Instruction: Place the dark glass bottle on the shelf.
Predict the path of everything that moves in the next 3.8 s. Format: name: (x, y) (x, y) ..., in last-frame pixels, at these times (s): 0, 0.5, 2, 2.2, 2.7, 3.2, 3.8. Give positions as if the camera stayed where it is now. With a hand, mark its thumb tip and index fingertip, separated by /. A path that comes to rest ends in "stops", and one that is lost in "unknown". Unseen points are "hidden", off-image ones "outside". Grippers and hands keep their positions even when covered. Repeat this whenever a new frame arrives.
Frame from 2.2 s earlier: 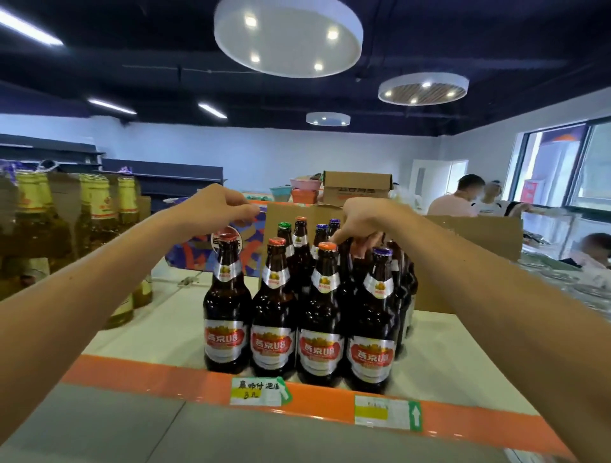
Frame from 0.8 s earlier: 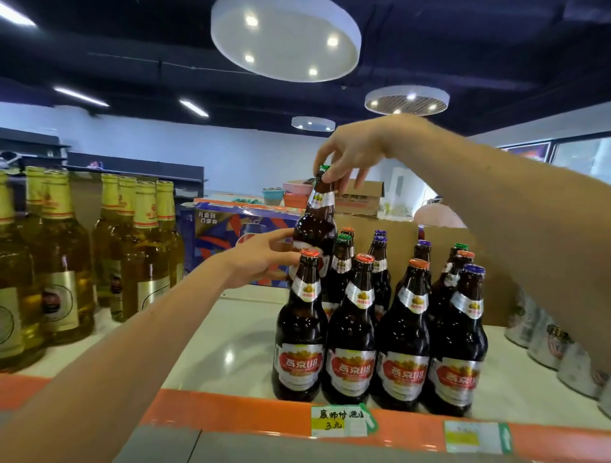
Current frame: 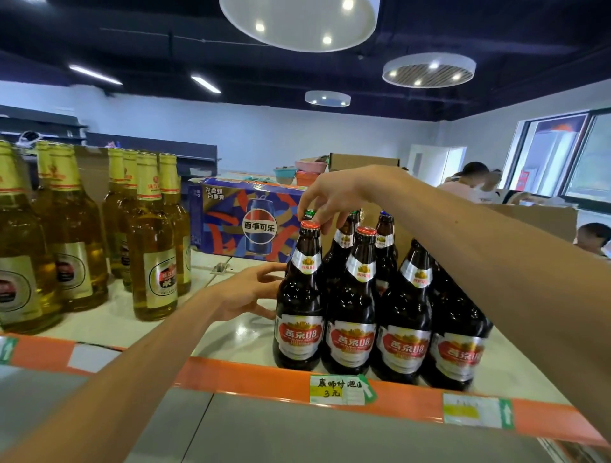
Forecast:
dark glass bottle with green cap: (295, 260) (311, 218) (318, 264) (319, 258) (323, 264) stops
dark glass bottle with green cap: (339, 250) (339, 250) (344, 250) (346, 248) (355, 226) (366, 243) (365, 253)
left hand: (291, 290)/(295, 270) (289, 254)/(296, 257) (305, 251)/(316, 239) (306, 251)/(316, 242) (364, 187)/(357, 191) (368, 227)/(371, 225) (367, 226)/(372, 224)
right hand: (313, 219)/(298, 215) (319, 194)/(315, 185) (357, 230)/(347, 226) (352, 230)/(344, 223) (376, 210)/(380, 197) (384, 226)/(381, 224) (402, 232)/(389, 231)

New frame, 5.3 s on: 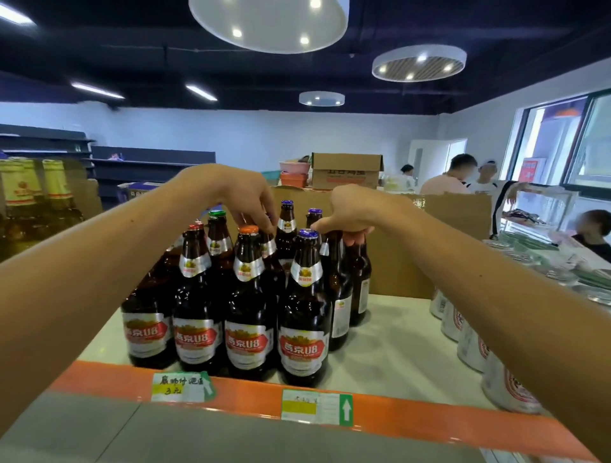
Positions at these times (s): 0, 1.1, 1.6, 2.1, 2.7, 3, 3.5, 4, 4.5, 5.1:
dark glass bottle with green cap: (170, 260) (170, 260) (170, 260) (171, 219) (169, 219) (175, 252) stops
dark glass bottle with blue cap: (270, 267) (280, 251) (264, 259) stops
dark glass bottle with orange cap: (337, 282) (294, 259) stops
dark glass bottle with orange cap: hidden hidden (245, 227) (245, 227) (245, 227) (245, 227) (251, 229) (257, 236) (228, 239) (204, 241)
dark glass bottle with blue cap: hidden hidden (270, 224) (270, 224) (270, 224) (270, 224) (270, 224) (272, 234) (260, 231) (221, 235)
dark glass bottle with blue cap: (280, 245) (280, 245) (280, 245) (246, 223) (262, 226) (277, 214) (289, 216) stops
left hand: (273, 226)/(277, 225) (273, 226)/(277, 225) (210, 184)/(211, 191) (173, 230)/(183, 231) (173, 230)/(183, 231) (186, 212)/(191, 226) (245, 204)/(253, 196) (253, 210)/(255, 205) (233, 206)/(237, 202) (199, 209)/(203, 204)
right hand: (310, 224)/(341, 234) (299, 229)/(299, 230) (302, 224)/(314, 220) (278, 213)/(281, 210) (279, 213)/(279, 211) (285, 218)/(281, 217) (273, 192)/(285, 191) (281, 214)/(287, 208) (264, 200)/(266, 197) (233, 210)/(234, 209)

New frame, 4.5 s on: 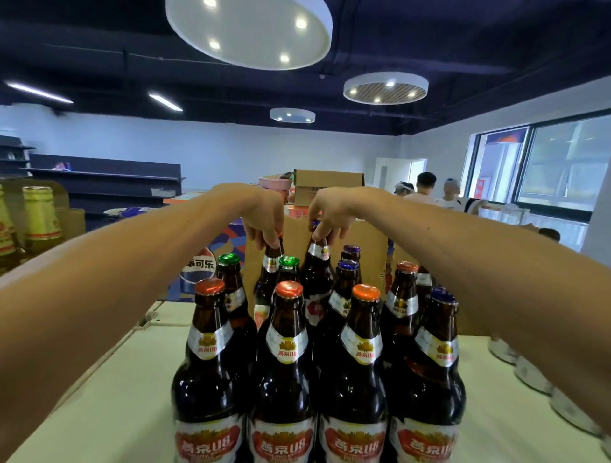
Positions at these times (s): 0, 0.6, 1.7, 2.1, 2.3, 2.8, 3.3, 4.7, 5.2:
dark glass bottle with orange cap: (268, 282) (249, 288) (252, 294) (252, 290) stops
dark glass bottle with blue cap: (318, 274) (275, 284) (302, 281) stops
dark glass bottle with blue cap: (350, 255) (350, 255) (348, 255) (329, 282) (329, 282) (338, 256) (353, 301) (340, 252) (340, 252)
dark glass bottle with green cap: (424, 281) (424, 281) (424, 281) (424, 281) (424, 281) (424, 281) (424, 316) (384, 292) (384, 292)
left hand: (276, 242)/(276, 235) (242, 249)/(243, 241) (252, 251)/(251, 260) (251, 254)/(251, 260) (256, 255)/(253, 257) (354, 204)/(342, 214) (347, 250)/(346, 248) (309, 239)/(289, 236) (306, 252)/(296, 246)
right hand: (316, 235)/(313, 231) (287, 249)/(283, 248) (351, 256)/(343, 255) (338, 257)/(331, 256) (337, 258)/(329, 257) (407, 255)/(410, 247) (407, 265)/(411, 263) (366, 231)/(367, 242) (293, 255)/(315, 258)

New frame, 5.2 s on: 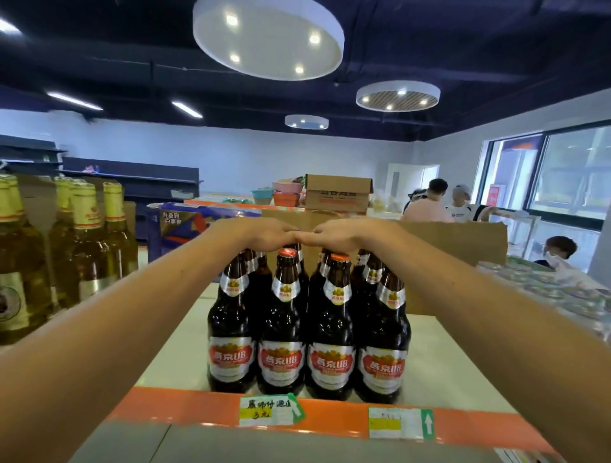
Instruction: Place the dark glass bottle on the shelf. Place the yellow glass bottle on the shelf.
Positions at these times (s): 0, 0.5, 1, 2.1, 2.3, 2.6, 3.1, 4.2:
yellow glass bottle: (91, 260) (91, 260) (91, 260) (91, 260) (91, 260) (91, 260) (91, 260) (83, 278)
left hand: (303, 233)/(298, 231) (241, 218)/(234, 241) (227, 267)/(255, 287) (42, 196)/(59, 214) outside outside outside outside
right hand: (293, 233)/(311, 240) (385, 221)/(381, 236) (401, 271)/(368, 283) (134, 178)/(159, 170) (44, 232)/(87, 221) (24, 268)/(69, 246) (29, 184)/(51, 167) (49, 233)/(82, 225)

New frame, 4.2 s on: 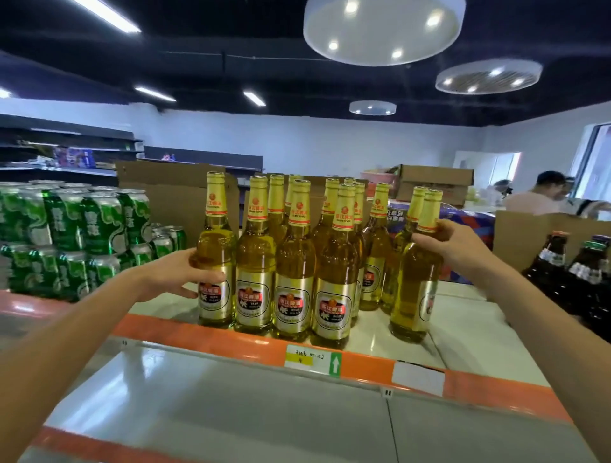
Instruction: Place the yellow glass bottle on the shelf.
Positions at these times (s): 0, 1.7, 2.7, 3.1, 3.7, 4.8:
yellow glass bottle: (418, 277) (158, 73) (223, 228) (221, 231) (220, 230) (237, 225)
yellow glass bottle: (289, 196) (289, 196) (289, 196) (289, 196) (289, 196) (267, 225)
left hand: (228, 283)/(223, 264) (174, 95)/(172, 78) (221, 242)/(236, 230) (219, 228)/(244, 242) (222, 224)/(250, 245) (223, 253)/(242, 250)
right hand: (413, 236)/(416, 227) outside (227, 173)/(245, 176) (229, 179)/(242, 185) (224, 175)/(236, 191) (265, 190)/(273, 188)

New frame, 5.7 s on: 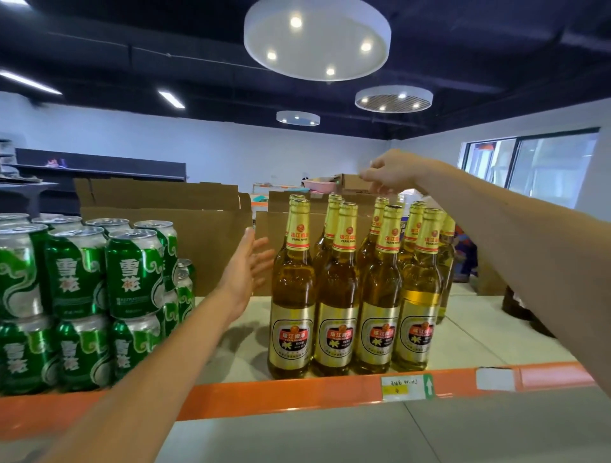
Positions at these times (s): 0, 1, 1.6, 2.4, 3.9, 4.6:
yellow glass bottle: (324, 253) (342, 258) stops
yellow glass bottle: (407, 250) (397, 253) (387, 206) (385, 211) (369, 207) (369, 207)
yellow glass bottle: hidden hidden (420, 205) (409, 230) (402, 250) (402, 250)
yellow glass bottle: hidden (408, 239) (408, 239) (408, 239) (408, 239) (395, 230)
left hand: (253, 230)/(273, 239) (350, 200)/(350, 198) (347, 199)/(347, 196) (380, 206)/(380, 202) (344, 196)/(336, 193) (342, 205)/(337, 203)
right hand: (356, 173)/(366, 189) (376, 211)/(378, 207) (375, 204)/(366, 204) (413, 216)/(403, 218) (376, 204)/(370, 194) (374, 207)/(372, 203)

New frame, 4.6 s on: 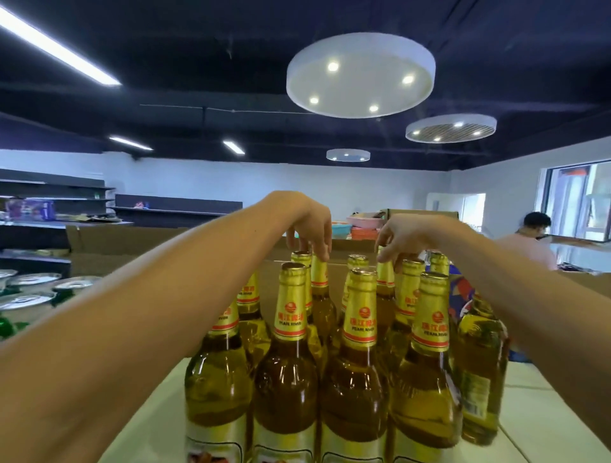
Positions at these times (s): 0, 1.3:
yellow glass bottle: (323, 305) (269, 305)
yellow glass bottle: (385, 301) (286, 254)
left hand: (327, 257)/(325, 254) (262, 252)/(275, 252)
right hand: (379, 259)/(379, 252) (314, 251)/(304, 250)

